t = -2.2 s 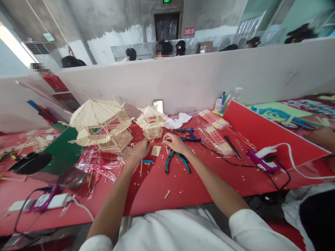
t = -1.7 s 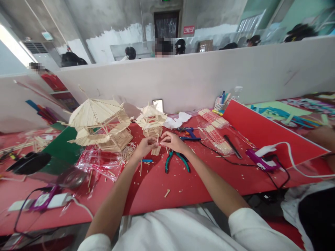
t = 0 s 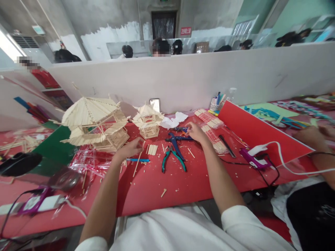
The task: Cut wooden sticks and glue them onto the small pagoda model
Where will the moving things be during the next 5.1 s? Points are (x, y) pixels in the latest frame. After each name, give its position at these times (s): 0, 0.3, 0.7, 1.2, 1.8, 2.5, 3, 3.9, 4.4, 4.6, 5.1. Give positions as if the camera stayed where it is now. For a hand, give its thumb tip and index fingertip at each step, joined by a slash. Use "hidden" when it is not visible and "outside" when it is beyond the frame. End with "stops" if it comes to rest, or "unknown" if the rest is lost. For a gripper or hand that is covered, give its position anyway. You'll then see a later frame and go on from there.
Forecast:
long wooden stick: (138, 160) (149, 155) (153, 156) (156, 163) (171, 152) (172, 132) (172, 132) (169, 132) stops
short wooden stick: (185, 128) (163, 136) (159, 137) (157, 139) (157, 140) (156, 138) (156, 141) stops
left hand: (143, 149)/(144, 144) (155, 145)/(157, 142) (158, 146)/(160, 138) (161, 144)/(160, 141) (160, 142)/(157, 140) (160, 139)/(157, 140) (161, 142)/(157, 144) stops
right hand: (187, 131)/(184, 127) (165, 139)/(163, 134) (160, 141)/(159, 132) (159, 141)/(158, 136) (159, 138)/(160, 136) (158, 139)/(158, 138) (158, 141)/(157, 140) (158, 143)/(159, 143) stops

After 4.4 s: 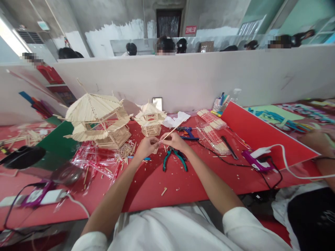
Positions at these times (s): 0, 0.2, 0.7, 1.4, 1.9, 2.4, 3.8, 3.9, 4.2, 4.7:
long wooden stick: (172, 132) (172, 132) (172, 132) (172, 132) (171, 133) (165, 131) (162, 130) (161, 130) (161, 128) (159, 127)
left hand: (163, 144)/(161, 145) (164, 143)/(161, 144) (162, 144)/(160, 144) (161, 144)/(160, 145) (159, 146)/(161, 138) (162, 147)/(159, 142) (162, 145)/(156, 140) (162, 145)/(156, 139) stops
right hand: (160, 142)/(160, 142) (160, 142)/(161, 142) (160, 142)/(160, 143) (160, 143)/(160, 143) (161, 144)/(160, 144) (160, 141)/(159, 140) (174, 140)/(177, 133) (175, 146)/(180, 138) (177, 148)/(179, 140) (181, 145)/(173, 139)

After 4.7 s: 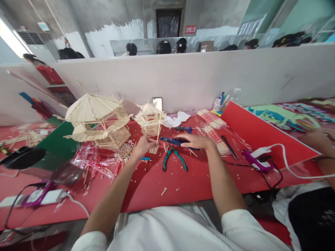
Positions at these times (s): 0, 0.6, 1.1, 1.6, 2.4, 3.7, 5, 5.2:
dark blue cutting pliers: (175, 142) (170, 142) (168, 143) (168, 144) (168, 144) (167, 141) (163, 142) (162, 142)
left hand: (161, 143)/(154, 137) (159, 144)/(154, 138) (160, 147)/(154, 139) (160, 147)/(155, 140) (160, 147)/(154, 140) (144, 151)/(145, 150) (155, 144)/(158, 135) (154, 143)/(157, 136)
right hand: (180, 145)/(173, 138) (169, 146)/(167, 142) (168, 147)/(166, 144) (168, 147)/(171, 147) (168, 148)/(172, 147) (168, 144)/(171, 143) (162, 145)/(168, 143) (160, 144)/(168, 144)

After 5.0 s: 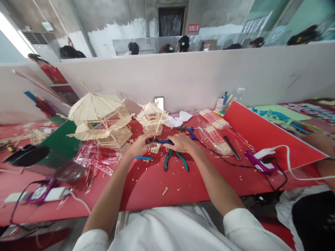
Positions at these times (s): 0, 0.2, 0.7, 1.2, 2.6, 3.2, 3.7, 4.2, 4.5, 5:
dark blue cutting pliers: (164, 142) (163, 141) (162, 141) (170, 143) (186, 137) stops
left hand: (156, 143)/(159, 135) (155, 143)/(158, 135) (155, 143)/(156, 135) (153, 147)/(156, 144) (148, 149)/(150, 147) (147, 154)/(148, 155) (160, 141)/(157, 142) (161, 140)/(158, 138) stops
right hand: (163, 145)/(169, 143) (162, 144)/(169, 143) (161, 144)/(168, 143) (171, 145)/(176, 145) (168, 146)/(166, 148) (169, 146)/(168, 146) (160, 142)/(159, 141) stops

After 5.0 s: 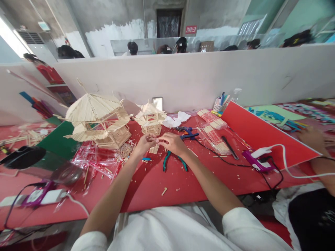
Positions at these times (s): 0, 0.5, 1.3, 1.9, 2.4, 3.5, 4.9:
right hand: (157, 143)/(157, 142) (158, 142)/(158, 142) (159, 146)/(159, 145) (158, 147)/(158, 145) (166, 144)/(165, 142) (164, 137)/(162, 139) (161, 139)/(160, 138)

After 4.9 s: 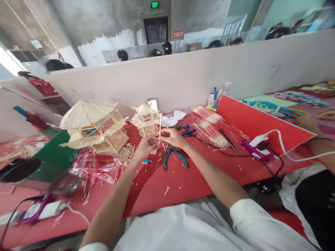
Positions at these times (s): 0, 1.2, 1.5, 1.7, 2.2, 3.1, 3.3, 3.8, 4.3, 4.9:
long wooden stick: (160, 128) (160, 129) (159, 129) (160, 130) (157, 128) (154, 127) (154, 127) (155, 128) stops
dark blue cutting pliers: (183, 135) (183, 135) (183, 135) (177, 137) (176, 140) (167, 139) (167, 140) stops
left hand: (163, 146)/(159, 142) (162, 144)/(157, 140) (161, 144)/(156, 140) (161, 145)/(156, 141) (159, 144)/(154, 140) (158, 143)/(152, 138) stops
right hand: (158, 138)/(158, 138) (158, 139)/(157, 137) (161, 137)/(160, 136) (168, 141)/(170, 132) (179, 144)/(180, 138) (171, 139)/(167, 139) (167, 143)/(167, 142) (165, 145)/(165, 144) (163, 145)/(166, 143) (166, 145)/(168, 142)

